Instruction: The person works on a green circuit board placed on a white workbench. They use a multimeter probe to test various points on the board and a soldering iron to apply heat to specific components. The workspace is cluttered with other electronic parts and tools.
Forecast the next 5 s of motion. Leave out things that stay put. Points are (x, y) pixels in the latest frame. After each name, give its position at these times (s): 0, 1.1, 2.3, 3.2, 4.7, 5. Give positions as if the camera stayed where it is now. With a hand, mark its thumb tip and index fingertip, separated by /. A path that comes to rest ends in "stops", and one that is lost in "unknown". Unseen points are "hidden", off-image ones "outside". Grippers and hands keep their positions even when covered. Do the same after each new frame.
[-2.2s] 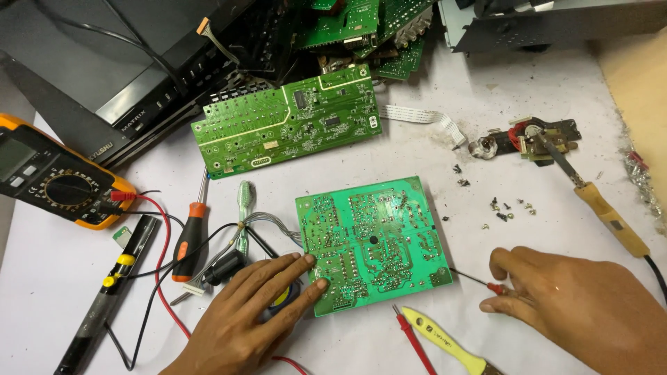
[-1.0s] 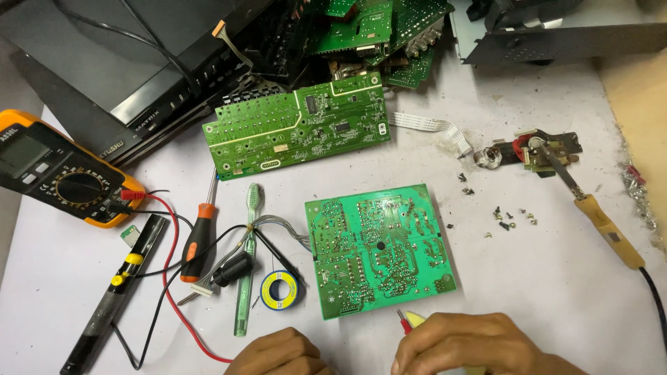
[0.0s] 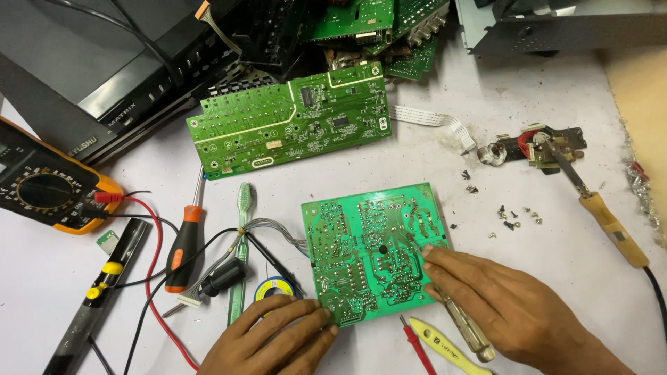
clear-handled tester screwdriver: (454, 310) (442, 308) (437, 310) (435, 311) (450, 284) (460, 280)
right hand: (438, 299)/(428, 267) (419, 292)/(419, 263) (415, 294)/(413, 269) (409, 290)/(413, 266) (429, 285)/(416, 254) (447, 283)/(424, 263)

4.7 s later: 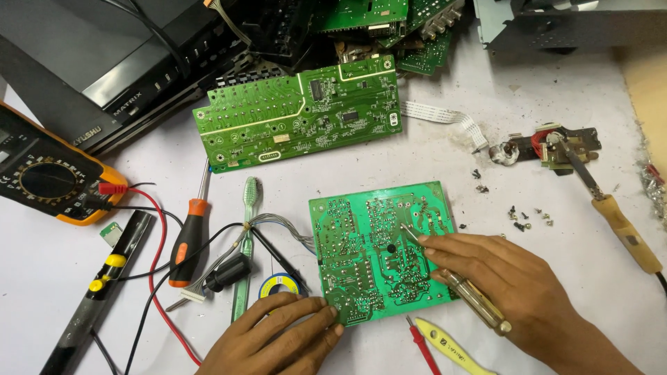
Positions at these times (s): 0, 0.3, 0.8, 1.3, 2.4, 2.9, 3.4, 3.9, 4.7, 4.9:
clear-handled tester screwdriver: (462, 285) (472, 281) (474, 276) (477, 272) (535, 280) (467, 355) (594, 314) (544, 293) (511, 265) (531, 251)
yellow-handled paintbrush: (467, 361) (467, 361) (467, 361) (467, 361) (467, 361) (467, 361) (549, 278) (519, 258) (503, 294) (500, 283)
left hand: (332, 333)/(344, 329) (332, 330)/(344, 332) (333, 331)/(342, 325) (333, 332)/(342, 328) (324, 342)/(344, 331) (327, 338)/(344, 330) (324, 342)/(342, 332) (325, 341)/(341, 333) (316, 342)/(340, 325) (316, 344)/(338, 326)
right hand: (440, 285)/(427, 254) (458, 284)/(435, 263) (459, 281)/(438, 255) (452, 275)/(437, 250) (507, 287)/(488, 295) (458, 369)/(483, 349) (538, 268)/(539, 255) (507, 252)/(509, 234) (487, 273)/(509, 285) (505, 257)/(532, 268)

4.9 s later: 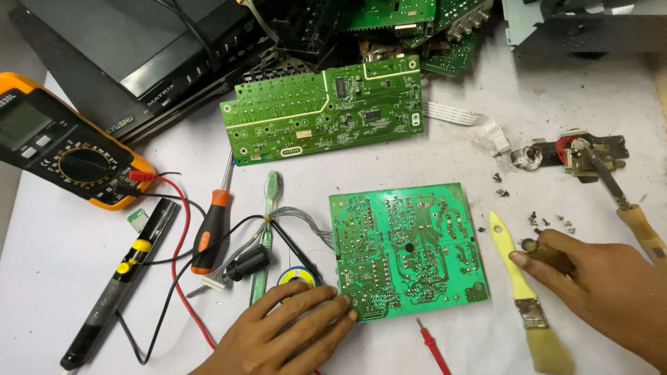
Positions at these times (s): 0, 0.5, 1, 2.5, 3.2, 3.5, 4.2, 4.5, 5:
clear-handled tester screwdriver: (549, 256) (592, 284) (564, 275) (451, 333) (451, 312) (449, 309) (448, 309) (463, 313) (490, 305)
left hand: (332, 335)/(354, 319) (340, 334)/(359, 328) (338, 341)/(351, 339) (326, 343)/(355, 317) (326, 343)/(355, 317) (324, 343)/(354, 317) (324, 343)/(352, 318) (323, 344)/(353, 317) (328, 338)/(347, 318)
right hand: (522, 262)/(550, 274) (627, 264)/(549, 265) (547, 268)/(521, 259) (422, 335)/(410, 318) (418, 323)/(416, 306) (417, 321)/(413, 306) (419, 319)/(414, 305) (432, 323)/(425, 307) (470, 320)/(457, 297)

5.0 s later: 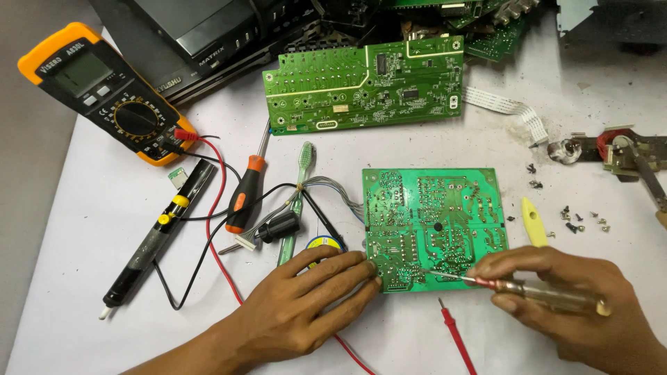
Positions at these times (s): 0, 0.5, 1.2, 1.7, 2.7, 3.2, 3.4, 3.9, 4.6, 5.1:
clear-handled tester screwdriver: (521, 289) (475, 239) (470, 237) (466, 239) (466, 236) (465, 237) (465, 236) (477, 231) (514, 346) (487, 356)
left hand: (359, 299)/(378, 284) (353, 297)/(378, 280) (349, 298)/(377, 279) (347, 299)/(377, 279) (346, 300)/(377, 280) (345, 299)/(376, 280) (346, 299)/(377, 279) (346, 302)/(376, 279) (349, 287)/(371, 275) (364, 288)/(351, 283)
right hand: (498, 302)/(486, 279) (459, 255)/(454, 242) (456, 257)/(452, 244) (453, 260)/(450, 249) (454, 259)/(448, 245) (454, 257)/(449, 245) (455, 258)/(450, 245) (466, 246)/(461, 241) (523, 367)/(540, 363) (516, 370)/(531, 362)

